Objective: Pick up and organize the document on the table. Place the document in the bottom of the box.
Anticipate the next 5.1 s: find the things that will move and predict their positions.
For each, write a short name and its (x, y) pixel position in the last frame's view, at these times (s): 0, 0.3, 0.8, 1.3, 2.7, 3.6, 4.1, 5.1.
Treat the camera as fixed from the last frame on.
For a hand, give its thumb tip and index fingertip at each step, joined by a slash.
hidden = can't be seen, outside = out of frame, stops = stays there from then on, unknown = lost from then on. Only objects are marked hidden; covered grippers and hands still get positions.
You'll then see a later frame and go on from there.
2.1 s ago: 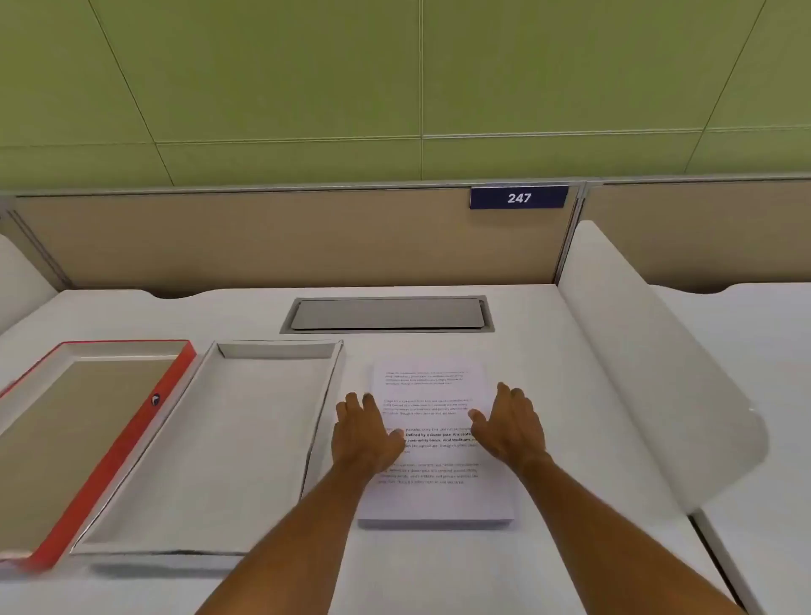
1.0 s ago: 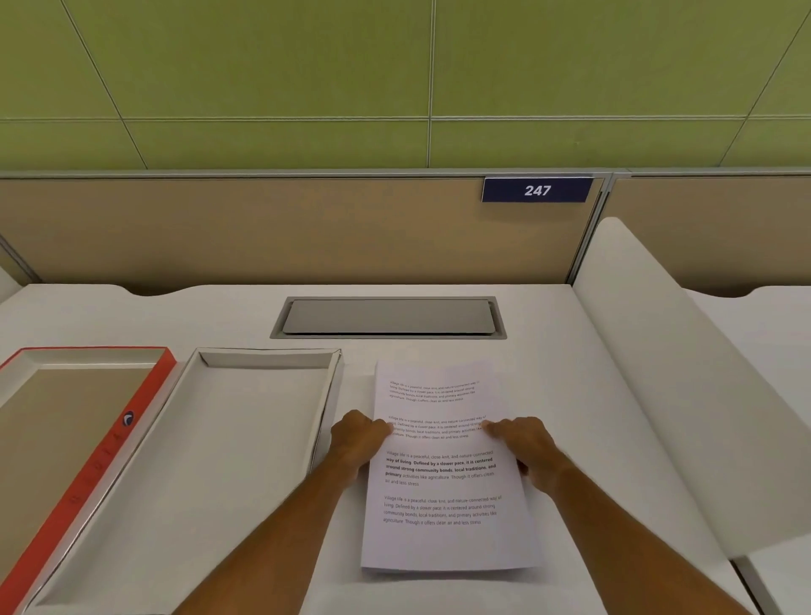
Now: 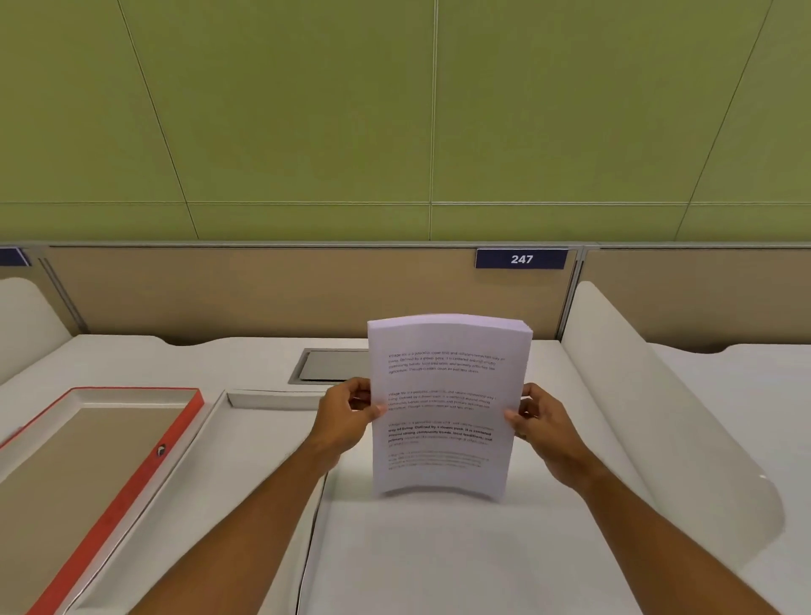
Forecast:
stack of printed white paper: (445, 408) (444, 421) (443, 420) (444, 420) (321, 425) (223, 484) (217, 491) (208, 489)
left hand: (385, 407)/(381, 394) (389, 398)/(384, 383) (379, 328)/(379, 347) (377, 392)/(378, 374) (252, 404)/(248, 397) (203, 457)/(191, 452) (194, 453)/(189, 448) (203, 505)/(195, 456)
right hand: (506, 413)/(502, 405) (508, 405)/(494, 386) (498, 327)/(504, 352) (509, 407)/(500, 387) (396, 399)/(390, 398) (296, 459)/(304, 460) (296, 462)/(300, 460) (232, 526)/(290, 470)

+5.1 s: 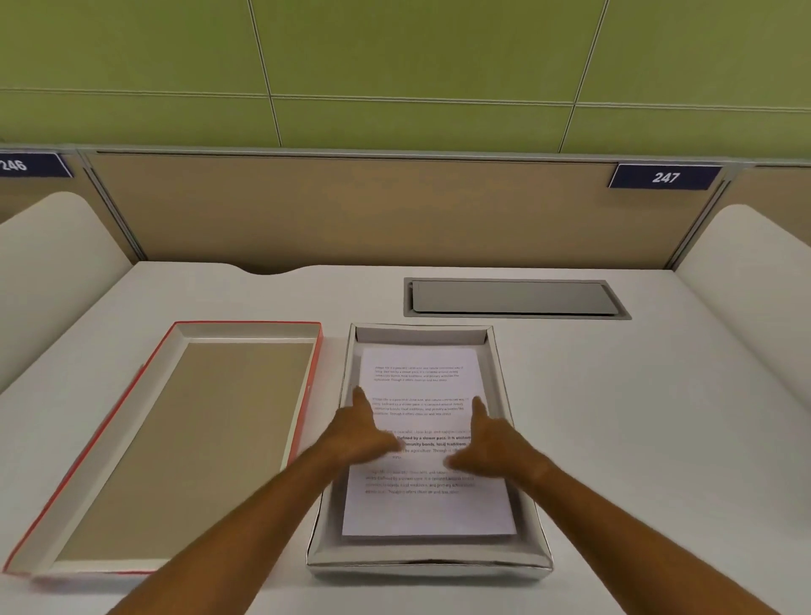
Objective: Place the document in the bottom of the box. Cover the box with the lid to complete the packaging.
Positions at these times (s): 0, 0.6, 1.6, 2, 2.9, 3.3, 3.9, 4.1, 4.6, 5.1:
red cardboard box lid: (203, 434) (203, 434) (203, 434) (203, 434) (203, 434) (192, 423) (243, 373) (257, 369) (384, 387) (429, 418)
left hand: (406, 446)/(364, 395) (377, 526)/(372, 424) (399, 455)/(339, 375) (357, 464)/(293, 385) (291, 449)/(281, 440) (259, 400)/(258, 411) (99, 291)/(111, 301) (109, 321)/(139, 320) (277, 378)/(283, 390) (334, 420)/(332, 432)
right hand: (443, 466)/(470, 408) (469, 530)/(468, 434) (389, 462)/(423, 373) (369, 477)/(403, 380) (309, 449)/(370, 373) (301, 420)/(359, 362) (323, 399)/(309, 412) (356, 389)/(336, 395) (488, 390)/(474, 396) (529, 419)/(516, 420)

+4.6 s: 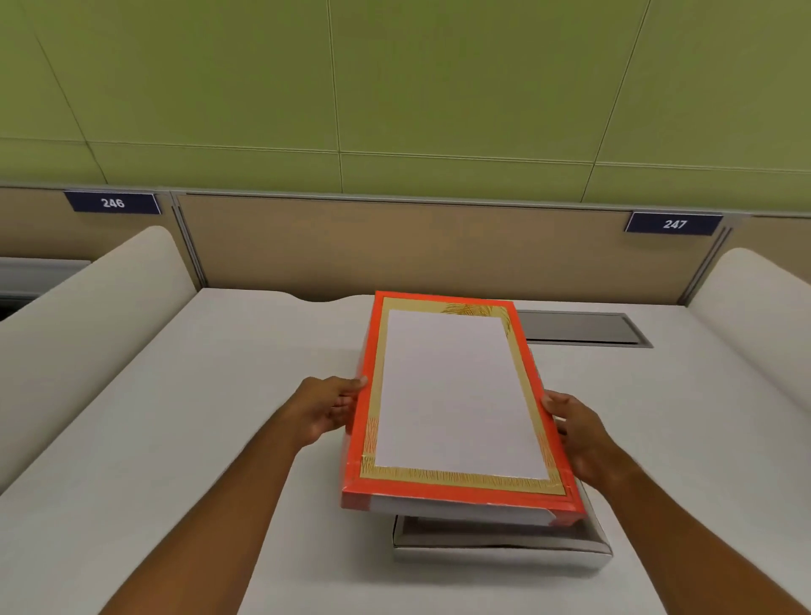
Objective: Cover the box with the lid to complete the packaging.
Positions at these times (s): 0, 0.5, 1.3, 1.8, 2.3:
red cardboard box lid: (455, 392) (493, 422) (491, 434) stops
left hand: (367, 380)/(366, 393) (407, 422)/(404, 434) (407, 423)/(397, 425) (406, 427)/(396, 431) (448, 373)/(404, 328)
right hand: (545, 396)/(532, 402) (579, 425)/(565, 428) (564, 428)/(568, 438) (561, 433)/(569, 446) (520, 378)/(551, 344)

